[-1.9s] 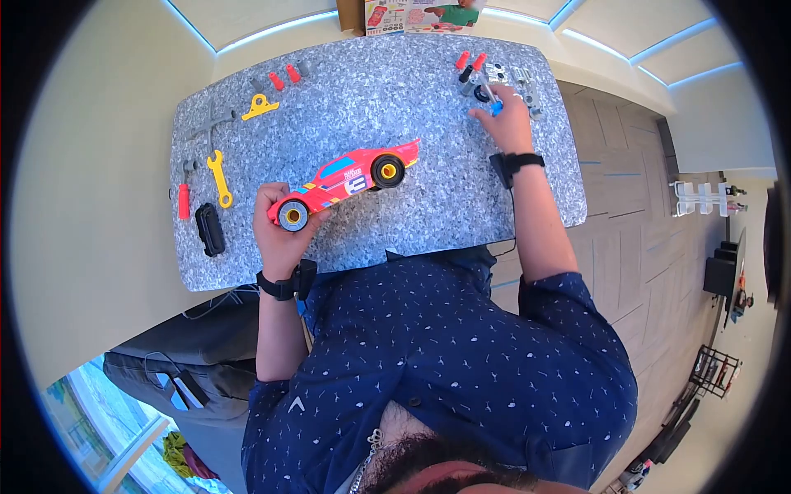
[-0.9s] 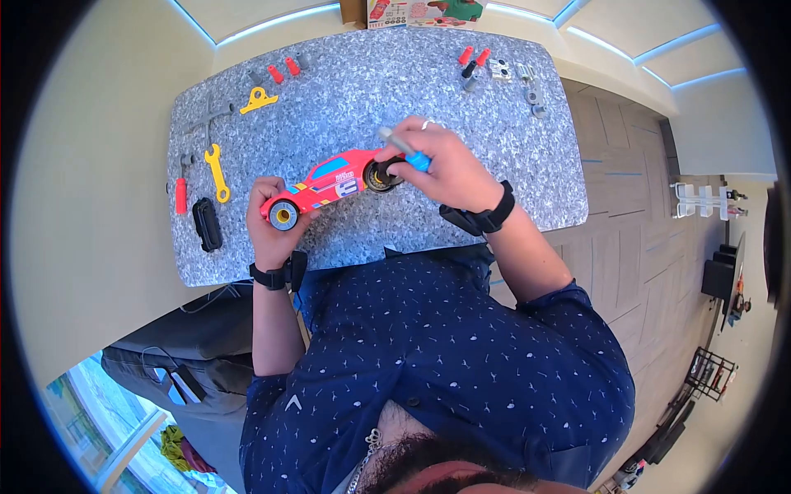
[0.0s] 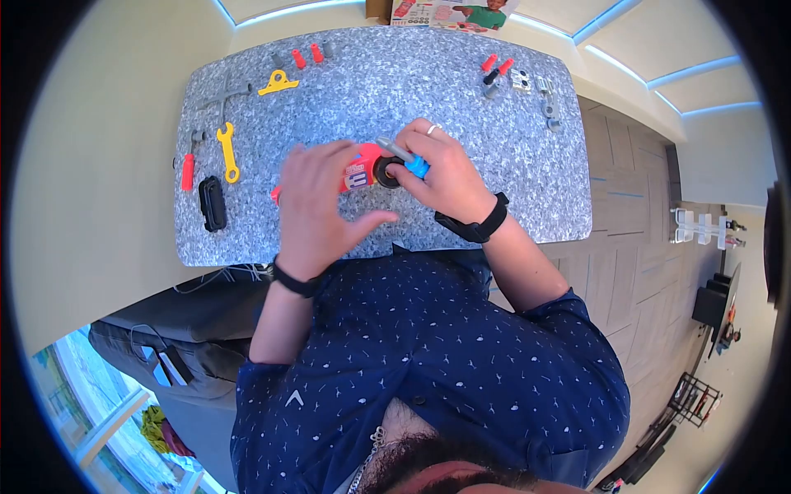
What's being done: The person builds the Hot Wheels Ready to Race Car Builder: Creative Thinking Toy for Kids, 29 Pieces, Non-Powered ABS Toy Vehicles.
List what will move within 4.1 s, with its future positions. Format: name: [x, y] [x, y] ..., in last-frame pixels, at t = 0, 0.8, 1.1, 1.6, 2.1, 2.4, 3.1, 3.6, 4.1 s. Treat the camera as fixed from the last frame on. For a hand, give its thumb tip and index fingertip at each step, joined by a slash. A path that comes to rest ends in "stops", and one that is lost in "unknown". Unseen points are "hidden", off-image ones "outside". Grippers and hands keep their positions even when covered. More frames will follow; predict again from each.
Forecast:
red toy race car with yellow underside: [352, 173] [359, 173] [360, 172] [359, 168] [358, 169] [358, 169] [403, 153] [305, 180] hidden
blue-handled toy screwdriver: [410, 161] [409, 173] [414, 179] [468, 148] [489, 108] [483, 135] [276, 186] [296, 161] hidden
gray toy screw: [491, 91] [491, 91] [491, 91] [491, 91] [465, 115] [443, 135] [346, 170] [289, 196] hidden
left hand: [388, 209]/[359, 151] [385, 182]/[379, 147] [382, 181]/[379, 146] [399, 186]/[378, 147] [403, 190]/[377, 148] [405, 187]/[379, 146] [393, 185]/[382, 147] [393, 176]/[379, 148] [394, 187]/[380, 147]
right hand: [394, 172]/[396, 155] [391, 181]/[385, 152] [385, 180]/[395, 150] [439, 140]/[451, 113] [472, 111]/[485, 86] [447, 141]/[440, 119] [287, 191]/[284, 180] [315, 158]/[278, 149] [280, 202]/[274, 195]

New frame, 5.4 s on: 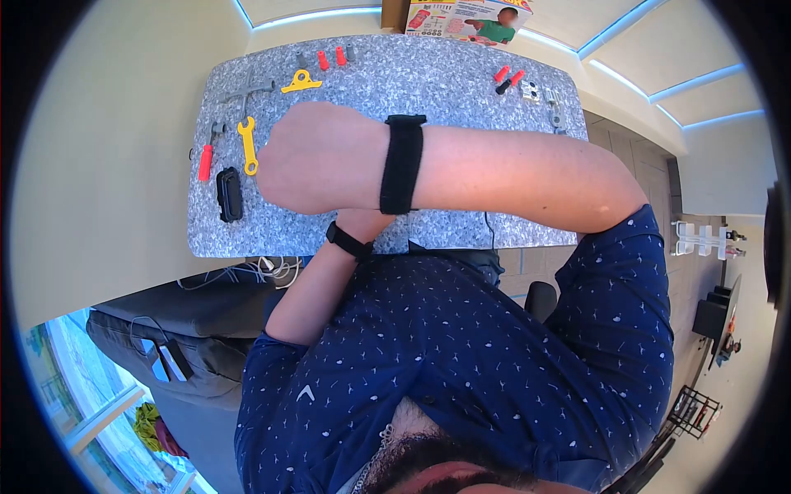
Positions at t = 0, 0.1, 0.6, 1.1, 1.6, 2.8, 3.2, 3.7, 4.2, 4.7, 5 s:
red toy race car with yellow underside: hidden hidden hidden hidden [373, 167] [376, 164] [372, 166] [376, 169] [340, 171] stops
blue-handled toy screwdriver: hidden hidden hidden hidden [322, 95] [496, 120] [440, 142] [475, 156] [437, 164] [441, 145] [436, 138]
black toy screw: [503, 86] [503, 86] [503, 86] [503, 86] hidden [468, 112] [412, 158] [416, 167] hidden hidden hidden
left hand: [410, 189]/[401, 159] [409, 190]/[401, 160] [408, 188]/[401, 160] [406, 191]/[399, 159] [412, 177]/[401, 138] [430, 179]/[404, 134] [430, 178]/[404, 134] [436, 169]/[414, 141] [425, 172]/[421, 153] [421, 166]/[422, 150] [422, 163]/[422, 150]
right hand: [296, 181]/[301, 176] [293, 181]/[297, 176] [294, 182]/[297, 175] [310, 179]/[308, 176] [355, 93]/[356, 77] [472, 118]/[465, 105] [429, 148]/[422, 131] [472, 167]/[466, 146] [424, 173]/[419, 155] [412, 177]/[414, 127] [415, 159]/[422, 124]

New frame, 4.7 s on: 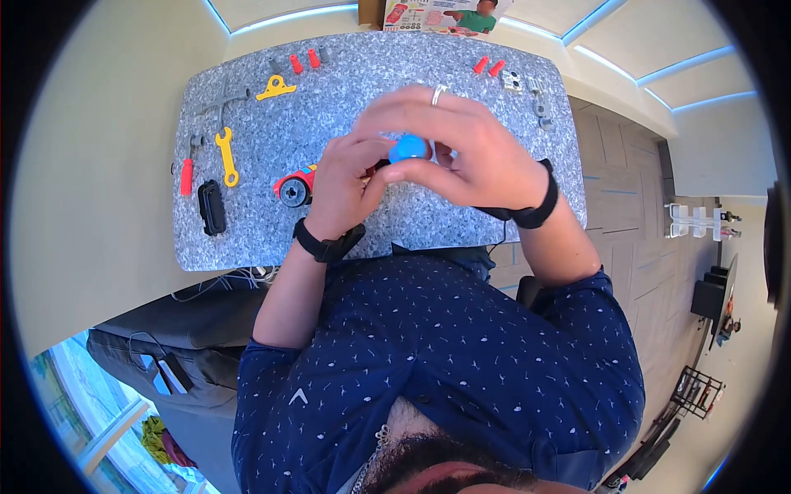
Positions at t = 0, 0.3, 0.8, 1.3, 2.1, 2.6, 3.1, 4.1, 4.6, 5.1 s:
red toy race car with yellow underside: [311, 179] [314, 177] [354, 169] [355, 172] [353, 173] [355, 174] [384, 169] [401, 166] stops
blue-handled toy screwdriver: [408, 151] [403, 143] [388, 136] [393, 149] [434, 126] [443, 174] [466, 173] [519, 89] [515, 114] [463, 146]
black toy wheel: hidden hidden [397, 169] [397, 172] [392, 165] [394, 170] [419, 197] [432, 197] stops
chrome engine piece with two holes: [512, 80] [512, 80] [512, 80] [512, 80] [512, 80] [512, 80] [512, 80] [512, 81] [496, 112] [440, 159]
left hand: [396, 169]/[396, 153] [396, 166]/[396, 153] [397, 164]/[393, 157] [394, 168]/[391, 158] [403, 184]/[399, 146] [375, 192]/[406, 155] [382, 227]/[397, 195] [361, 217]/[366, 185] [353, 214]/[358, 185] [352, 214]/[357, 184]
right hand: [380, 187]/[377, 134] [382, 167]/[387, 129] [394, 153]/[393, 133] [386, 179]/[388, 136] [420, 136]/[418, 103] [429, 134]/[414, 155] [448, 161]/[441, 144] [516, 95]/[519, 74] [491, 130]/[497, 108] [449, 168]/[448, 133]

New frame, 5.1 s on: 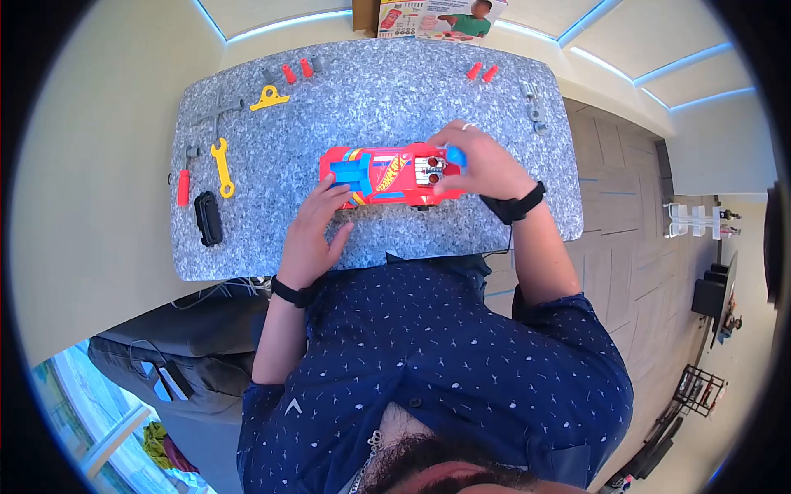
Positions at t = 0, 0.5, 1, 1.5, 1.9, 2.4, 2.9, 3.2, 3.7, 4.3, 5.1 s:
red toy race car with yellow underside: [393, 177] [393, 177] [393, 177] [393, 177] [393, 177] [398, 176] [397, 176] [394, 178] [366, 177] stops
blue-handled toy screwdriver: [455, 156] [532, 85] [485, 105] [354, 178] [432, 171] [480, 174] [475, 174] [478, 174] [509, 121] [504, 89] [467, 120]
black toy wheel: [421, 207] [421, 207] [421, 207] [422, 207] [422, 207] [428, 207] [427, 208] [428, 207] [400, 209] stops
chrome engine piece with two holes: [430, 170] [431, 169] [431, 169] [431, 169] [433, 170] [434, 170] [434, 170] [434, 170] [401, 171] stops
chrome ribbed engine piece: [529, 90] [527, 89] [464, 106] [337, 182] [346, 183] [356, 177] [360, 175] [358, 178] [328, 183] [320, 180] [320, 180]
left hand: [346, 225]/[349, 196] [347, 225]/[352, 196] [340, 212]/[339, 183] [337, 206]/[331, 170] [341, 198]/[345, 164] [351, 192]/[355, 166] [348, 184]/[354, 172] [347, 183]/[352, 173] [331, 193]/[333, 163] [372, 216]/[376, 173] [404, 183]/[404, 141]
right hand: [441, 178]/[440, 143] [525, 97]/[532, 77] [461, 120]/[465, 91] [360, 185]/[351, 160] [409, 181]/[411, 154] [456, 174]/[462, 158] [454, 174]/[458, 158] [460, 173]/[464, 156] [496, 122]/[500, 99] [490, 93]/[493, 78] [439, 124]/[440, 112]

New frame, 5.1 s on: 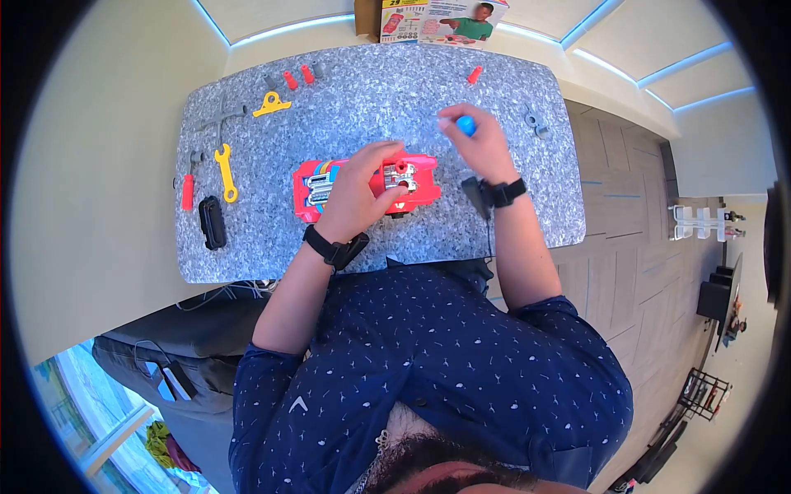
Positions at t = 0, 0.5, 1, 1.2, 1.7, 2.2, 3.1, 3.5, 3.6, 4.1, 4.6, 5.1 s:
blue-handled toy screwdriver: [466, 125] [474, 83] [433, 171] [435, 168] [429, 159] [411, 171] [425, 162] [411, 163] [406, 168] [420, 159] [416, 143] [406, 139]
red toy screw: [473, 74] [446, 118] [404, 187] [403, 185] hidden hidden hidden hidden hidden [405, 185] stops
left hand: [403, 189]/[403, 147] [404, 200]/[406, 153] [405, 195]/[406, 158] [405, 196]/[407, 157] [416, 195]/[405, 154] [405, 191]/[404, 157] [407, 182]/[409, 145] [405, 185]/[410, 147] [404, 189]/[408, 151] [409, 190]/[404, 149] [412, 172]/[405, 148] [403, 168]/[403, 141]
right hand: [438, 130]/[439, 118] [458, 89]/[461, 72] [405, 179]/[402, 181] [405, 176]/[402, 176] [450, 138]/[411, 125] [417, 164]/[395, 152] [411, 170]/[405, 150] [411, 168]/[407, 146] [410, 173]/[404, 148] [420, 168]/[413, 137] [410, 149]/[411, 117] [404, 151]/[406, 119]

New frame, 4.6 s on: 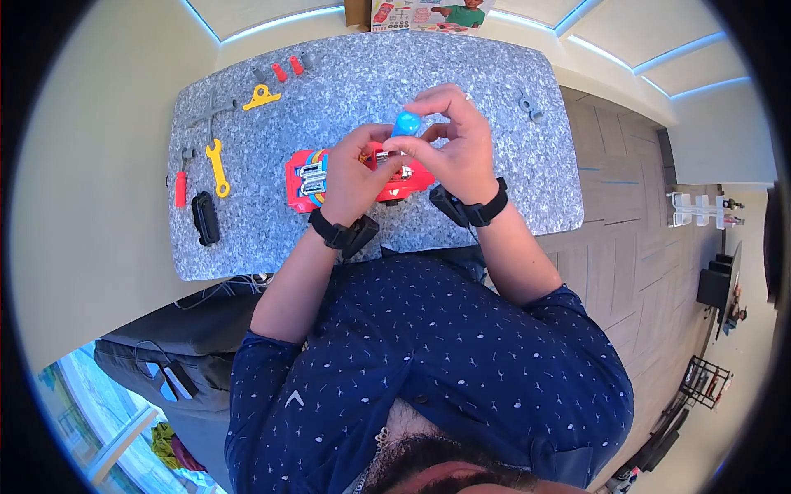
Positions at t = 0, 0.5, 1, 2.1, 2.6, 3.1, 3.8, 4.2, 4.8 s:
red toy race car with yellow underside: [361, 175] [361, 175] [362, 176] [362, 175] [366, 145] [289, 161] [297, 165] stops
blue-handled toy screwdriver: [405, 127] [395, 124] [404, 127] [533, 97] [489, 104] [455, 113] [393, 188] [466, 150] [517, 113]
black toy wheel: [392, 203] [392, 203] [393, 204] [400, 202] [392, 179] [237, 148] [248, 174] [244, 171] [251, 168]
chrome engine piece with two holes: [395, 167] [396, 167] [397, 168] [393, 166] [369, 135] hidden hidden hidden hidden
red toy screw: hidden [397, 156] hidden [395, 156] [371, 123] hidden hidden hidden hidden
red toy screw: [398, 173] [397, 172] [398, 174] [397, 172] [382, 138] hidden hidden hidden hidden
chrome bumper with ring tab: [526, 104] [526, 104] [526, 104] hidden hidden [443, 115] [353, 197] [358, 199] [362, 201]
gray toy screw: [535, 115] [535, 115] [535, 115] [535, 115] [535, 115] [535, 115] [535, 115] [535, 115] [497, 102]
left hand: [403, 158]/[396, 134] [395, 154]/[393, 127] [396, 154]/[394, 129] [384, 197]/[384, 134] [355, 191]/[332, 131] [270, 182]/[299, 139] [288, 190]/[299, 162] [281, 193]/[300, 164] [290, 193]/[302, 165]
right hand: [399, 133]/[400, 101] [393, 136]/[394, 103] [395, 140]/[396, 114] [515, 93]/[515, 77] [531, 95]/[531, 96] [452, 122]/[448, 105] [362, 190]/[381, 180] [438, 148]/[450, 133] [496, 111]/[493, 99]

